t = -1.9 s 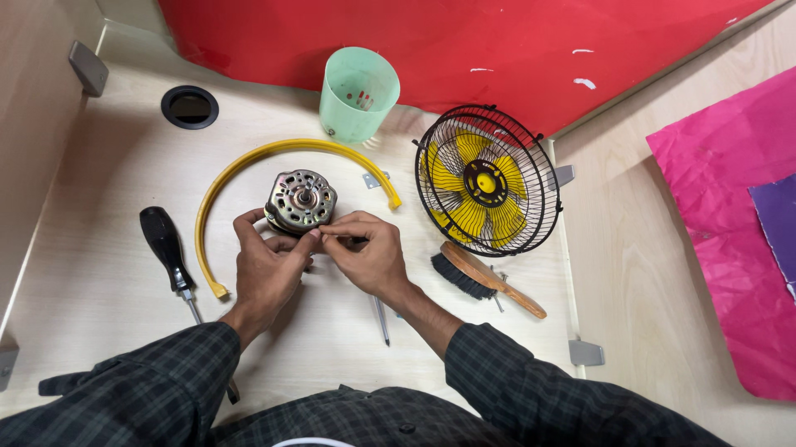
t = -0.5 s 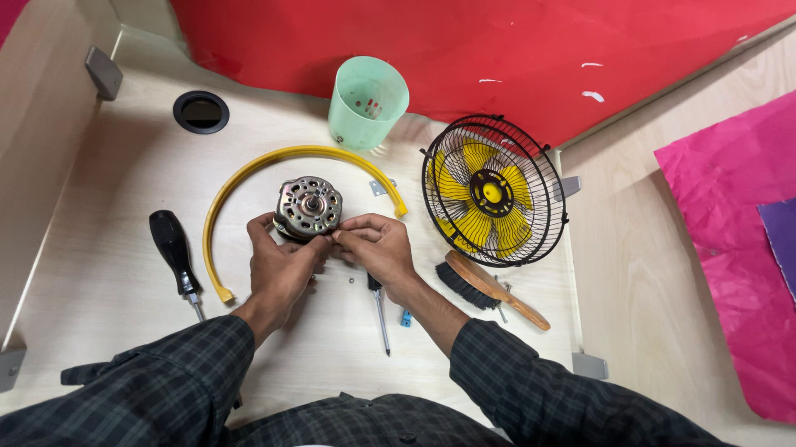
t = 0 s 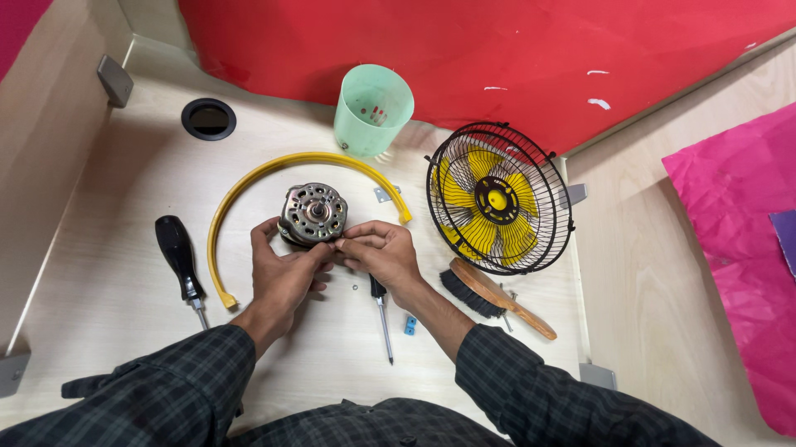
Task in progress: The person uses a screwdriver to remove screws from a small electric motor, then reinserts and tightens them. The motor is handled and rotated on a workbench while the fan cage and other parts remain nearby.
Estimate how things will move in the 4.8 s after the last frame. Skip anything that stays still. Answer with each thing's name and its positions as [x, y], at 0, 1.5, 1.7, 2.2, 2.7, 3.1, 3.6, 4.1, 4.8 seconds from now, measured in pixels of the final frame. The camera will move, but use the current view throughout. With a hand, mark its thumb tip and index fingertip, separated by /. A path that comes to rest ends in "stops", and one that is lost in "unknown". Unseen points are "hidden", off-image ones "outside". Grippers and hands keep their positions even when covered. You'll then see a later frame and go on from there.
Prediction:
small metal electric motor: [313, 215] [314, 213] [314, 213] [315, 213] [321, 197] stops
small metal nut: [354, 287] [354, 287] [354, 287] [354, 287] [354, 287] [354, 287] [354, 287] [350, 280] [335, 251]
left hand: [330, 248]/[278, 225] [308, 266]/[295, 259] [293, 239]/[269, 238] [308, 214]/[287, 238] [293, 194]/[290, 214] [309, 201]/[292, 175] [314, 196]/[289, 173] [290, 207]/[275, 203] [336, 274]/[333, 261]
right hand: [341, 244]/[345, 239] [356, 278]/[353, 272] [346, 250]/[349, 240] [312, 241]/[330, 201] [315, 211]/[335, 187] [341, 183]/[342, 198] [347, 193]/[344, 204] [353, 281]/[351, 271] [337, 248]/[344, 241]

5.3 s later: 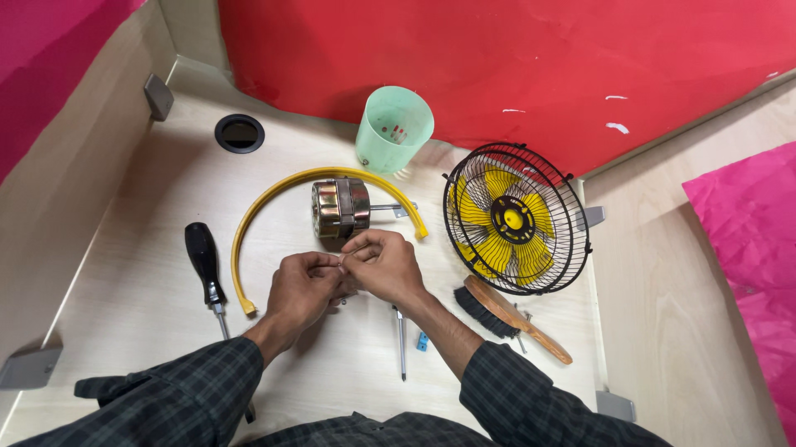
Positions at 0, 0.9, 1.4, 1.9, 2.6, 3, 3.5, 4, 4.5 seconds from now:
black-handled Phillips screwdriver: [400, 314] [413, 296] [401, 298] [389, 297] [390, 298] [391, 298] [393, 298] [391, 297] [408, 298]
left hand: [346, 269]/[343, 267] [309, 239]/[306, 234] [330, 236]/[323, 233] stops
right hand: [347, 260]/[348, 254] [398, 244]/[391, 231] [353, 227]/[357, 235] [353, 226]/[355, 234] unknown

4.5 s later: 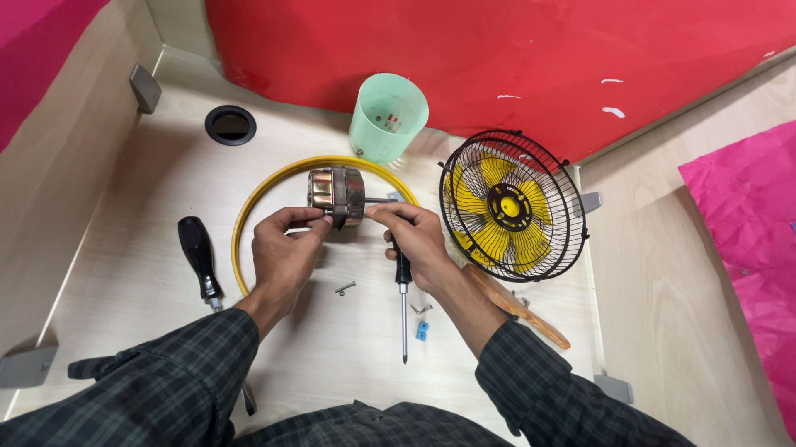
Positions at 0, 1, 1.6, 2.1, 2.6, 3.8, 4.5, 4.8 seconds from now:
black-handled Phillips screwdriver: [403, 282] [385, 283] [400, 267] [432, 211] [424, 219] [428, 218] [425, 219] [420, 214]
right hand: [368, 211]/[367, 214] [346, 220]/[349, 221] [422, 211]/[433, 184] [479, 196]/[493, 199] [470, 206]/[488, 207] [475, 207]/[492, 208] [472, 207]/[486, 209] [462, 208]/[483, 206]

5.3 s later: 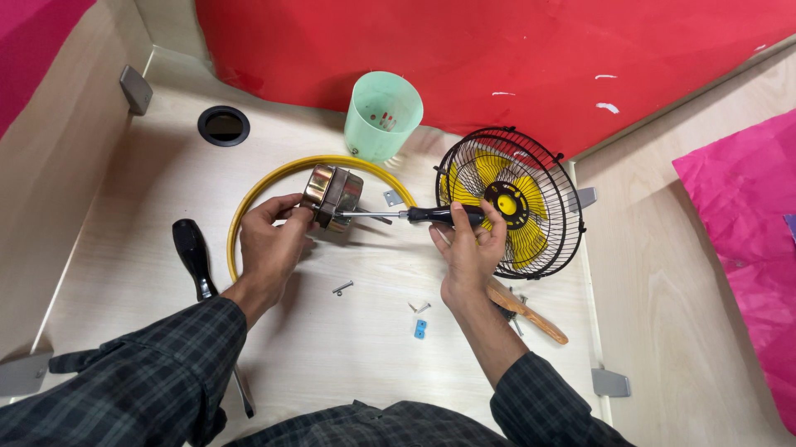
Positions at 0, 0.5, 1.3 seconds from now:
small metal electric motor: [331, 199] [326, 197] [310, 196]
left hand: [305, 215]/[304, 200] [339, 231]/[295, 196] [322, 231]/[281, 193]
right hand: [457, 209]/[478, 204] [453, 208]/[468, 219] [447, 207]/[456, 206]

